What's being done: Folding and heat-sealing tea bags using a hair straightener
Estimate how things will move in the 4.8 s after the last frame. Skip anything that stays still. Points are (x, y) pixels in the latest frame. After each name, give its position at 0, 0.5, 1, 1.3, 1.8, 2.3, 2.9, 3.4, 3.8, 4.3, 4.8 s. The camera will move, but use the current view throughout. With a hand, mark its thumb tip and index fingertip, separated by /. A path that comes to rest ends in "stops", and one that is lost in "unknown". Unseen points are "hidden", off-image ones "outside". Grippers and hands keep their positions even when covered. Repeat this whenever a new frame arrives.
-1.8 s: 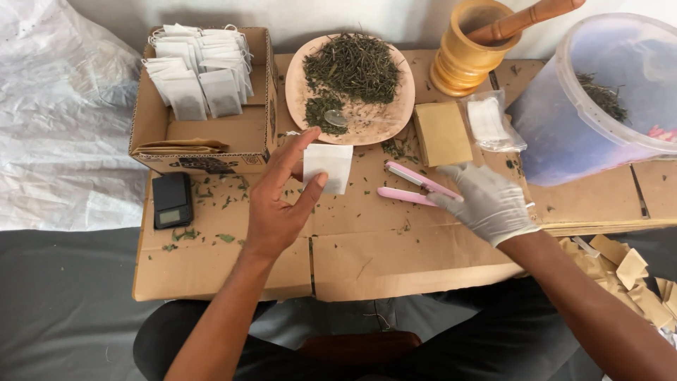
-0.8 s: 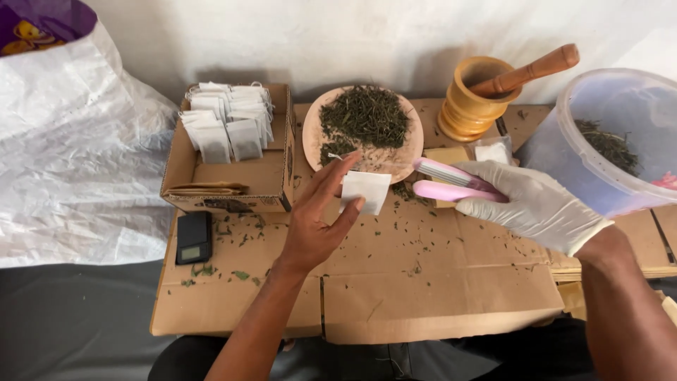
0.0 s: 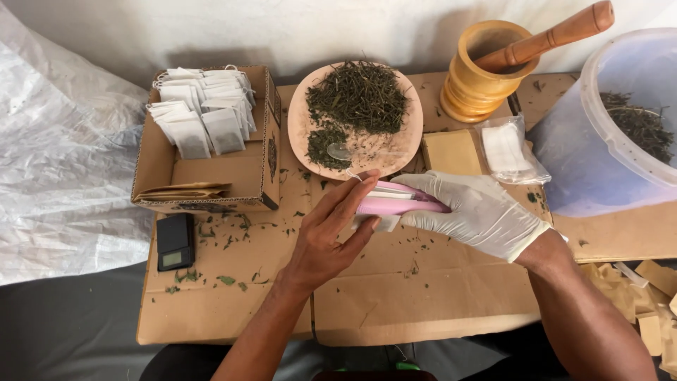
pink hair straightener: (400, 199) (402, 201) (401, 202) (401, 203) (395, 209) stops
left hand: (375, 216)/(370, 182) (379, 215)/(374, 180) (378, 215)/(374, 180) (378, 215)/(374, 180) (379, 220)/(368, 177) (373, 224)/(377, 201) (373, 222)/(377, 207) (373, 221)/(377, 210) (374, 220)/(377, 207) (375, 221)/(380, 208) (379, 221)/(382, 213)
right hand: (404, 218)/(392, 180) (402, 220)/(392, 181) (398, 222)/(390, 184) (399, 221)/(390, 184) (400, 229)/(393, 192) (403, 225)/(395, 187) (396, 227)/(389, 190) stops

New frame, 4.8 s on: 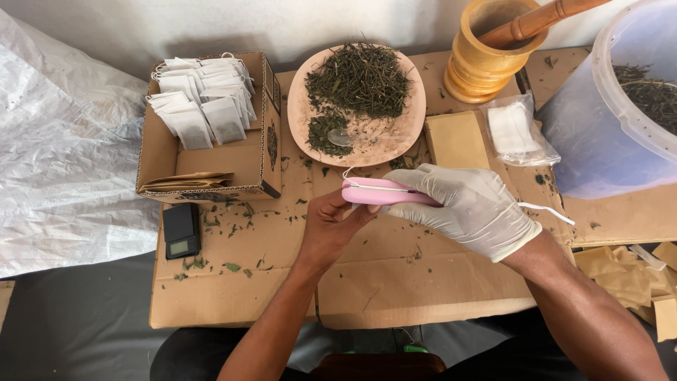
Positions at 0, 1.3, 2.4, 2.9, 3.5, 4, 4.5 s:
white tea bag: (380, 210) (376, 194) stops
pink hair straightener: (389, 193) (390, 177) stops
left hand: (378, 206)/(381, 198) (377, 191)/(376, 180) (379, 195)/(375, 188) stops
right hand: (395, 211)/(392, 174) (385, 191)/(385, 167) (381, 191)/(383, 171) (381, 191)/(382, 170) (382, 194)/(384, 168) (387, 195)/(387, 168) (388, 194)/(387, 167)

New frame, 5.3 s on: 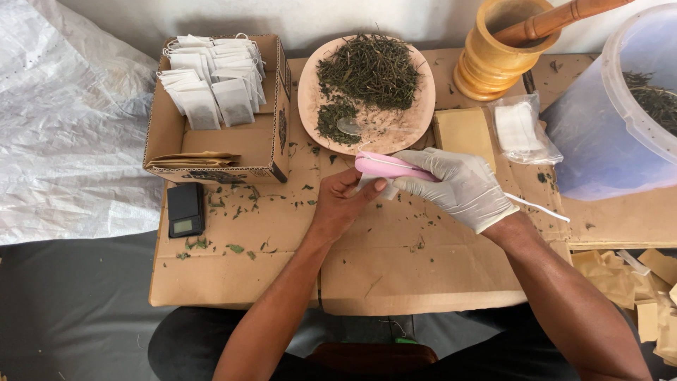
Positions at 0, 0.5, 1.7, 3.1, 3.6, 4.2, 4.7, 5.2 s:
white tea bag: (382, 185) (382, 187) (337, 154) (341, 156) (340, 155) (349, 158) (391, 188) (385, 185)
pink hair straightener: (397, 167) (391, 175) (407, 199) (413, 214) stops
brown paper pouch: (464, 134) (464, 134) (464, 134) (464, 134) (464, 144) (447, 149) (427, 154) (385, 195)
left hand: (386, 184)/(385, 174) (387, 183)/(387, 170) (340, 153)/(339, 159) (348, 154)/(346, 158) (348, 153)/(346, 157) (349, 163)/(351, 160) (386, 194)/(386, 197) (384, 193)/(386, 184)
right hand: (394, 182)/(397, 156) (397, 184)/(398, 160) (404, 213)/(406, 180) (467, 189)/(470, 148) (475, 185)/(472, 159) (521, 95)/(514, 92) (451, 127)/(446, 102) (417, 151)/(414, 114)

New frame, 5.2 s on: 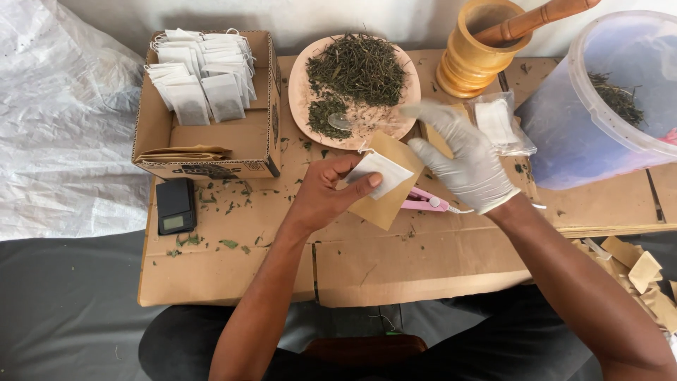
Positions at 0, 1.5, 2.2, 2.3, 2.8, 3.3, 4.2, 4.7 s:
white tea bag: (381, 174) (424, 136) (395, 197) (397, 199) (397, 219) (403, 211) (429, 223) hidden
brown paper pouch: (383, 182) (348, 164) (365, 173) (368, 170) (375, 187) (376, 191) (395, 197) (398, 209)
left hand: (381, 181)/(381, 173) (345, 157)/(349, 162) (364, 173)/(354, 172) (364, 167)/(353, 166) (380, 177)/(374, 185) (368, 180)/(364, 184) (401, 228)/(417, 157) (413, 240)/(423, 172)
right hand: (411, 141)/(407, 105) (454, 131)/(435, 134) (391, 174)/(391, 171) (393, 174)/(402, 171) (374, 194)/(393, 197) (378, 183)/(390, 191) (414, 210)/(417, 203) (417, 209)/(425, 214)

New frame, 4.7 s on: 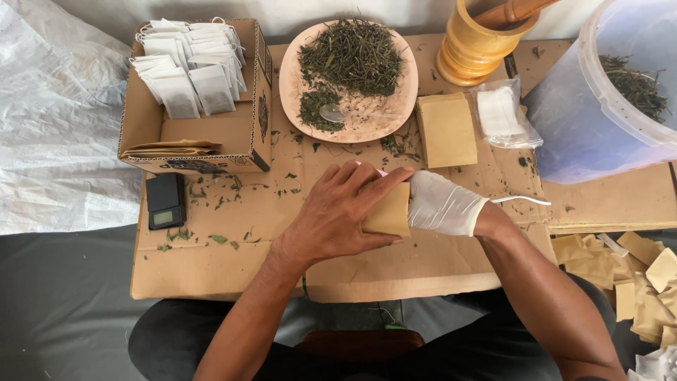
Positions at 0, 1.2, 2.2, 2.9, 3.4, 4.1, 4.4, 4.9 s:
white tea bag: hidden (436, 165) (412, 164) (389, 157) (383, 164) (376, 175) (376, 178) (392, 156)
brown paper pouch: (385, 207) (370, 186) (376, 188) (367, 175) (361, 173) (357, 177) (358, 181) (356, 169)
left hand: (401, 240)/(410, 169) (392, 211)/(366, 153) (404, 223)/(375, 150) (399, 202)/(360, 138) (391, 190)/(358, 141) (385, 187)/(361, 148) (388, 187)/(365, 153) (386, 206)/(343, 127)
right hand: (412, 206)/(421, 211) (459, 168)/(454, 159) (422, 159)/(422, 167) (383, 171)/(377, 157) (381, 173)/(377, 159) (374, 186)/(363, 174) (372, 192)/(365, 172) (387, 168)/(374, 158)

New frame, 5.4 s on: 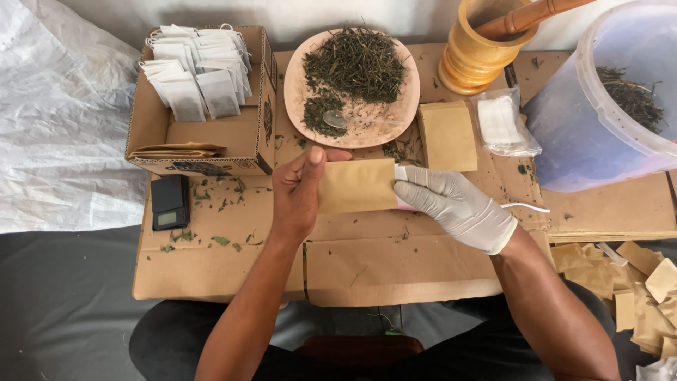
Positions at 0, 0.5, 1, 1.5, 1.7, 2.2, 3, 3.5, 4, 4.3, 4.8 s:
brown paper pouch: (355, 185) (352, 177) (365, 190) (368, 187) (370, 193) (379, 178) (339, 151) (377, 197) (364, 210) stops
left hand: (317, 153)/(340, 156) (317, 156)/(345, 140) (360, 186)/(374, 162) (351, 192)/(363, 177) (367, 196)/(389, 170) (351, 189)/(368, 171) (329, 163)/(347, 158) (331, 182)/(344, 138) (353, 182)/(357, 181) (354, 180)/(361, 170) (350, 170)/(358, 164)
right hand: (389, 188)/(370, 172) (400, 182)/(381, 164) (392, 218)/(368, 193) (390, 208)/(367, 180) (392, 213)/(368, 191) (394, 201)/(373, 178) (422, 155)/(435, 131) (402, 185)/(404, 193) (388, 180)/(395, 172) (375, 180)/(377, 173) (382, 178)/(378, 175)

